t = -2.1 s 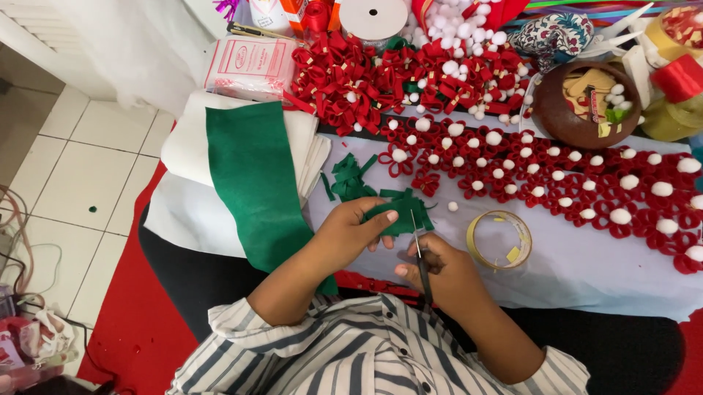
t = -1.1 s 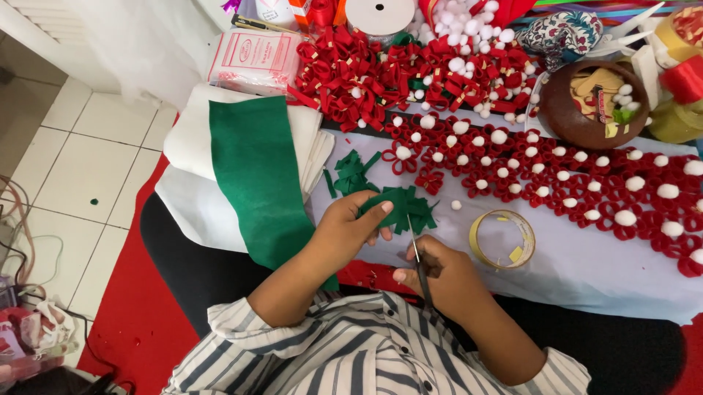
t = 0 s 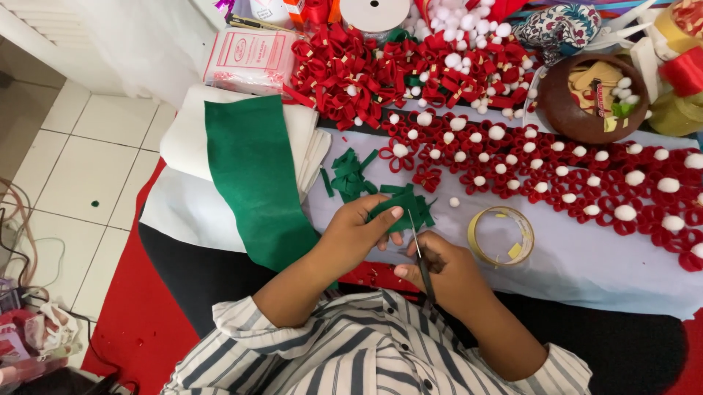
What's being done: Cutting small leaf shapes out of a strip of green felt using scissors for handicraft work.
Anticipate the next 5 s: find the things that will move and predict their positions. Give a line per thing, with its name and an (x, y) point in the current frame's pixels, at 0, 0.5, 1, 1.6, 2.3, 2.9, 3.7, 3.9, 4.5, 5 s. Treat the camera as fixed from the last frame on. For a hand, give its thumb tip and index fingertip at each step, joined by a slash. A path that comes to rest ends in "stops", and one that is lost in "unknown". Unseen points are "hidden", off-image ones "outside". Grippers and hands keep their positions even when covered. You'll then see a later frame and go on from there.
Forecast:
small green felt piece: (392, 210) (392, 210) (400, 221) (385, 202) (385, 203) (390, 214) (397, 226) (395, 225) (389, 217) (389, 218)
left hand: (396, 209)/(405, 214) (394, 208)/(404, 213) (405, 219)/(414, 229) (371, 205)/(385, 196) (383, 204)/(389, 208) (390, 216)/(398, 218) (399, 225)/(406, 228) (397, 226)/(404, 228) (393, 222)/(401, 220) (395, 220)/(402, 221)

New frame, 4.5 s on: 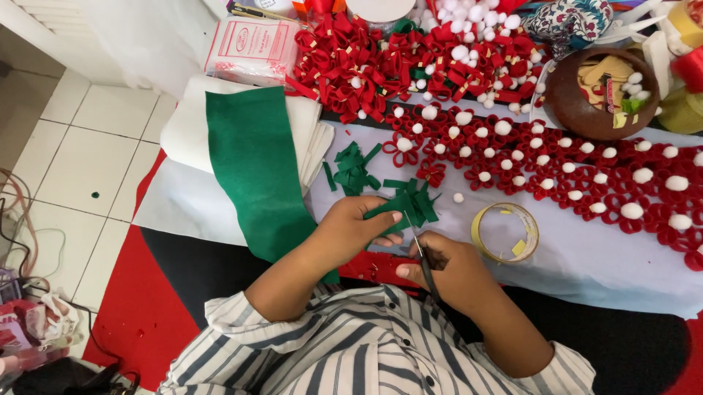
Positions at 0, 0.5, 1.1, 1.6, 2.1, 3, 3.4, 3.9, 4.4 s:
small green felt piece: (390, 212) (390, 213) (395, 222) (393, 221) (389, 194) (391, 213) (391, 213) (392, 213) (398, 223)
left hand: (395, 217)/(402, 215) (396, 215)/(403, 216) (401, 225)/(408, 228) (390, 224)/(402, 220) (386, 203)/(398, 191) (394, 217)/(405, 205) (395, 217)/(405, 204) (396, 218)/(406, 206) (401, 225)/(413, 217)

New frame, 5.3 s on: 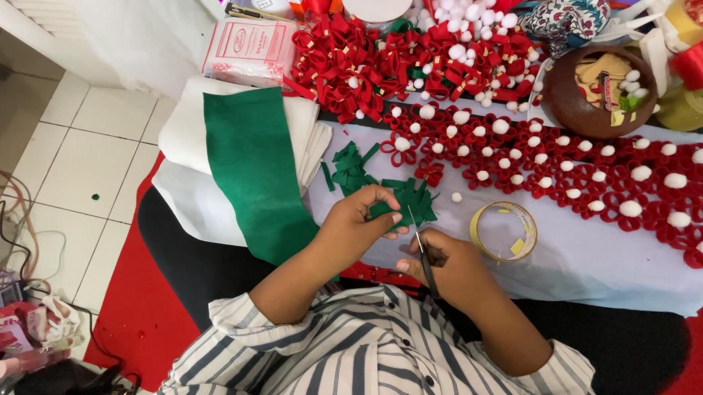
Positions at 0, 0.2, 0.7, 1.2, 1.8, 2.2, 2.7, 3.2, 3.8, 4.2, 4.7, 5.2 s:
small green felt piece: (393, 213) (393, 212) (392, 213) (398, 222) (391, 197) (398, 206) (398, 205) (397, 204) (398, 203) (403, 210) stops
left hand: (398, 215)/(402, 207) (399, 214)/(402, 206) (397, 215)/(401, 207) (402, 223)/(408, 218) (387, 200)/(400, 188) (394, 216)/(402, 189) (397, 215)/(403, 184) (395, 212)/(399, 181) (397, 214)/(401, 182) (401, 222)/(407, 189) stops

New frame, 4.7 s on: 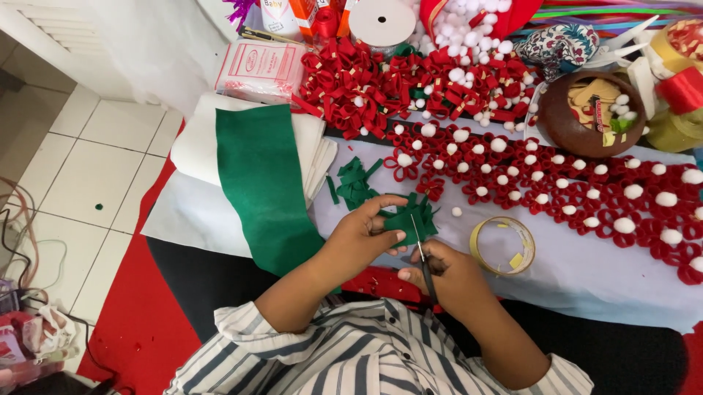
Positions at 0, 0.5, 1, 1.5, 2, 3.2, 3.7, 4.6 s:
left hand: (400, 235)/(405, 203) (400, 237)/(406, 206) (388, 224)/(400, 209) (398, 234)/(405, 207) (405, 229)/(406, 202) (411, 237)/(410, 202) (411, 240)/(412, 204) (399, 226)/(401, 197)

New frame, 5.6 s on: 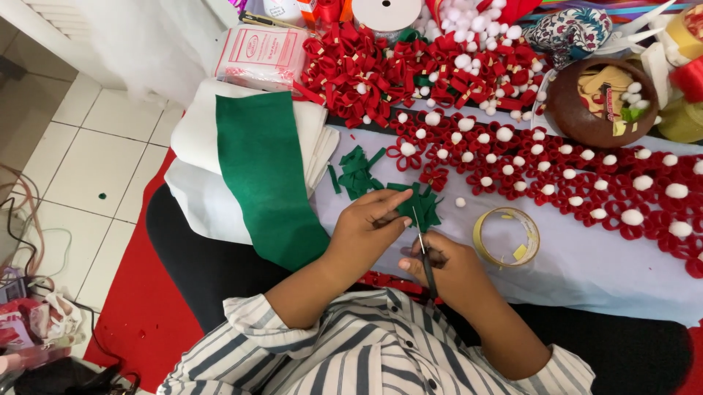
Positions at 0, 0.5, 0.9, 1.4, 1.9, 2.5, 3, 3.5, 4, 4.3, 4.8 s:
small green felt piece: (405, 208) (405, 209) (406, 209) (414, 217) (407, 213) (407, 212) (407, 211) (413, 216) (407, 210) (406, 208) (384, 175)
left hand: (407, 220)/(410, 190) (406, 221)/(411, 190) (407, 220)/(411, 188) (413, 230)/(417, 195) (403, 216)/(407, 199) (409, 220)/(412, 195) (409, 220)/(413, 192) (415, 229)/(418, 190) (405, 217)/(403, 182) (403, 215)/(402, 180) (379, 176)/(384, 149)

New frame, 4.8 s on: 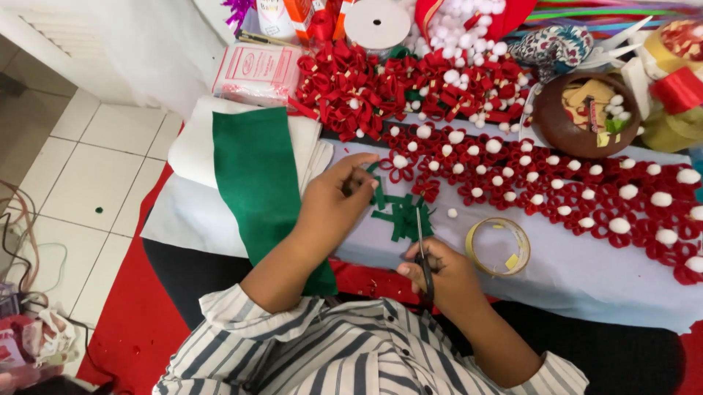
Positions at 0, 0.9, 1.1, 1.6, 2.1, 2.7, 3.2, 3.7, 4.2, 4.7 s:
black-handled scissors: (423, 256) (446, 252) (428, 251) (422, 256) (423, 258) (400, 289) (386, 323) (447, 286) (454, 298) (430, 300)
long green felt strip: (260, 194) (260, 194) (260, 194) (260, 194) (261, 202) (262, 197) (251, 191) (208, 171) (317, 276) (334, 269)
left hand: (371, 187)/(375, 161) (341, 186)/(344, 169) (342, 183)/(338, 174) (358, 198)/(358, 179) (293, 161)/(274, 138) (240, 158)/(200, 125) (229, 165)/(243, 134) (256, 203)/(271, 151) (302, 284)/(341, 263) (313, 281)/(356, 251)
right hand: (400, 265)/(406, 257) (424, 258)/(425, 246) (432, 242)/(408, 250) (431, 252)/(397, 263) (422, 262)/(396, 262) (381, 317)/(377, 275) (399, 354)/(368, 316) (434, 307)/(428, 256) (444, 326)/(433, 274) (432, 334)/(416, 287)

